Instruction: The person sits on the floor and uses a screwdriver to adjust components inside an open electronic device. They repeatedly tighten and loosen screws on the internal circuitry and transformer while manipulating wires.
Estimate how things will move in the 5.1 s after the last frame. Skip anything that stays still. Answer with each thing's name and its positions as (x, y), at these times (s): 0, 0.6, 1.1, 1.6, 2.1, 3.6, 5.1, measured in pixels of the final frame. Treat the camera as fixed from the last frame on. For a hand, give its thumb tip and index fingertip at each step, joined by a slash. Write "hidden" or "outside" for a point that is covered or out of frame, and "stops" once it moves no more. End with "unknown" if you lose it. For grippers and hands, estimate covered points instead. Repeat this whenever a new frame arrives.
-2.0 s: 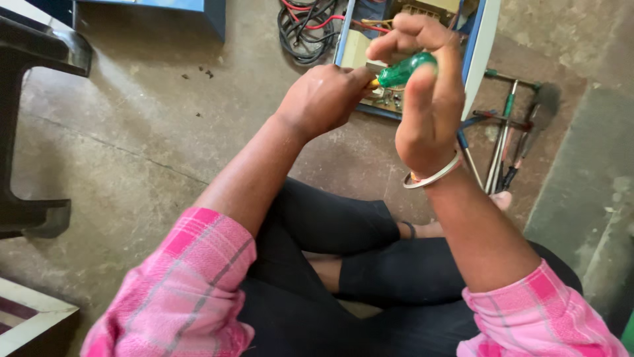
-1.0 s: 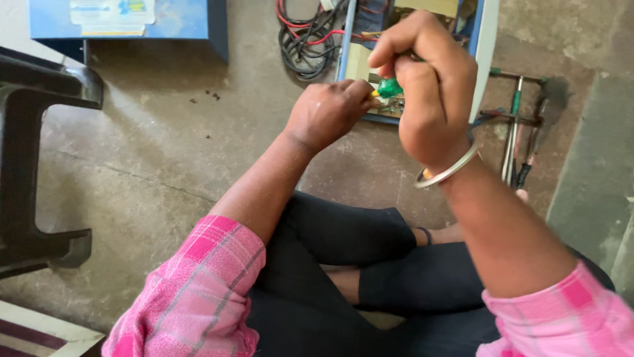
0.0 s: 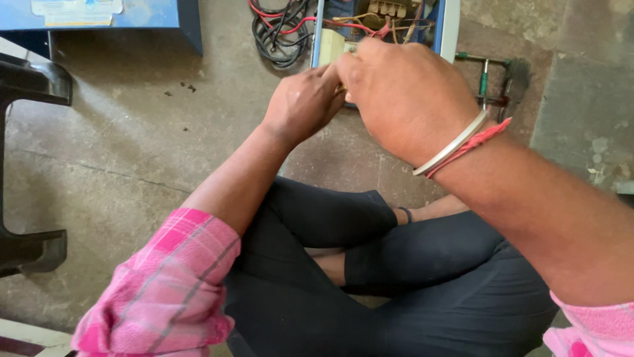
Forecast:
green-handled screwdriver with yellow shaft: (343, 87) (346, 93) (349, 98) (348, 120) (347, 140) hidden (344, 52)
left hand: (346, 93)/(335, 77) (337, 94)/(343, 84) (340, 96)/(333, 93) (335, 104)/(338, 99) (340, 122)/(342, 117) (324, 93)/(329, 86) (334, 72)/(329, 72)
right hand: (356, 89)/(361, 76) (363, 88)/(359, 83) (359, 106)/(356, 95) (368, 125)/(355, 117) (355, 172)/(348, 152) (324, 119)/(331, 105) (329, 64)/(366, 47)

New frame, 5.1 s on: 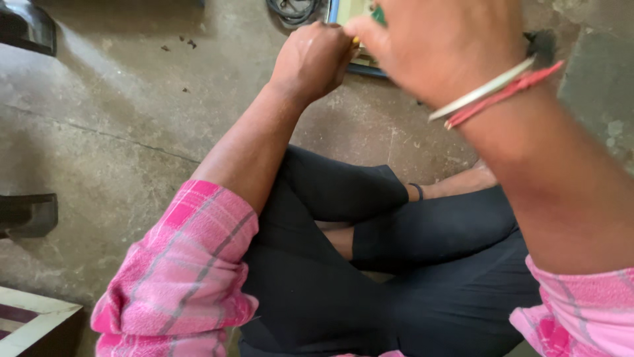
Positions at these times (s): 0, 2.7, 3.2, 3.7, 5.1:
green-handled screwdriver with yellow shaft: (371, 24) hidden (374, 26) (362, 43) hidden
left hand: (347, 52)/(342, 52) (377, 35)/(363, 21) (370, 40)/(354, 30) (359, 54)/(355, 45) (344, 79)/(354, 73)

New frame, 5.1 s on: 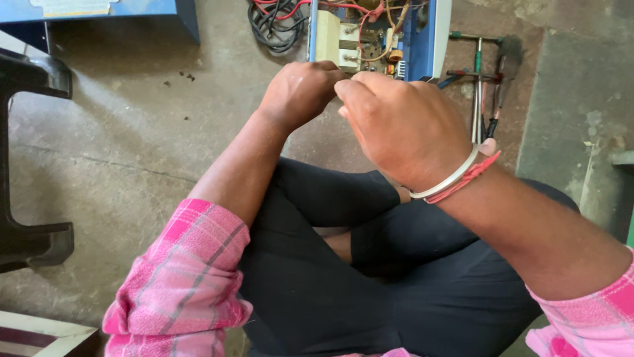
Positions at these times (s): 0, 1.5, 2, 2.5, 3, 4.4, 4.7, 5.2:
green-handled screwdriver with yellow shaft: hidden hidden hidden (351, 45) (348, 56) (343, 68) (338, 69) (330, 71)
left hand: (331, 89)/(340, 83) (350, 52)/(343, 43) (349, 54)/(339, 49) (350, 59)/(338, 52) (344, 69)/(333, 67) (334, 76)/(331, 73) (335, 73)/(328, 68) (336, 70)/(331, 66)

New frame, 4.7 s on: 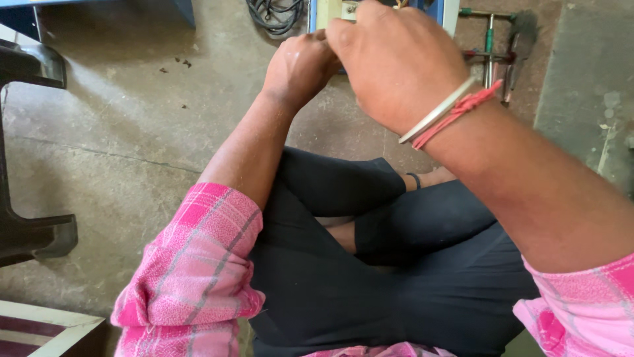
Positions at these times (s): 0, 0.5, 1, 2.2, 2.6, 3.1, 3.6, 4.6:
green-handled screwdriver with yellow shaft: (342, 54) (333, 56) (325, 58) (495, 83) (492, 81) (489, 83) (495, 83) (465, 90)
left hand: (339, 58)/(331, 52) (339, 54)/(334, 51) (320, 65)/(326, 55) (297, 75)/(288, 73) (286, 71)/(280, 71) (291, 79)/(281, 80) (265, 70)/(263, 79) (126, 106)/(129, 113)
right hand: (347, 59)/(353, 47) (340, 55)/(343, 35) (355, 88)/(357, 76) (478, 86)/(490, 71) (472, 84)/(486, 68) (468, 85)/(480, 70) (476, 84)/(489, 71) (463, 94)/(472, 78)

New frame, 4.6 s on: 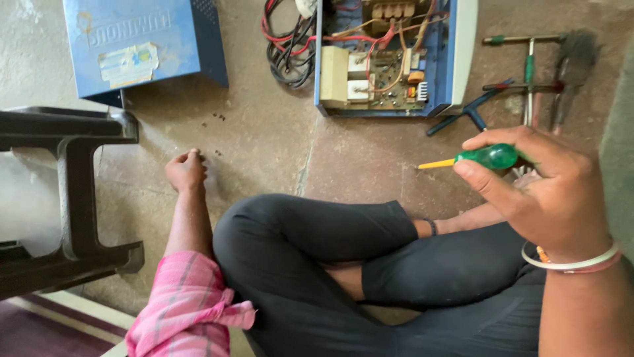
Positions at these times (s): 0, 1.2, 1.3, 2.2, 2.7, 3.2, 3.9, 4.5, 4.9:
green-handled screwdriver with yellow shaft: (466, 160) (565, 130) (573, 130) (615, 140) (565, 174) (366, 62) (334, 24) (320, 80) (321, 86)
open blue inverter chassis with wiring: (393, 38) (388, 26) (390, 27) (396, 59) (393, 102) stops
small dark screw: (201, 159) (225, 159) stops
left hand: (197, 148)/(200, 153) (340, 85)/(312, 55) (342, 83)/(312, 44) (345, 113)/(333, 110) (336, 136)/(329, 140) (324, 121)/(321, 101) (352, 123)/(357, 88) (350, 144)/(344, 144) (347, 149)/(344, 146)
right hand: (462, 165)/(475, 145) (620, 86)/(586, 97) (626, 87)/(590, 99) outside (577, 133)/(559, 120) (362, 55)/(384, 101) (326, 10)/(352, 66) (278, 88)/(315, 112) (276, 95)/(312, 116)

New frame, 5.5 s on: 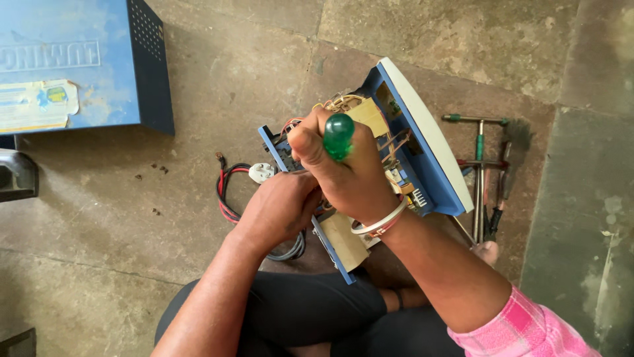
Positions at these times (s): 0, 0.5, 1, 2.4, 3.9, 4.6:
green-handled screwdriver with yellow shaft: (336, 145) (317, 172) (330, 185) (325, 190) (316, 178) (329, 174)
left hand: (320, 195)/(318, 196) (318, 211)/(326, 201) (335, 204)/(328, 205) (332, 196)/(326, 194) (322, 197)/(324, 185) (331, 191)/(322, 196)
right hand: (292, 140)/(301, 153) (318, 195)/(270, 170) (336, 202)/(301, 179) (310, 193)/(309, 169) (339, 175)/(318, 152) (368, 160)/(330, 158)

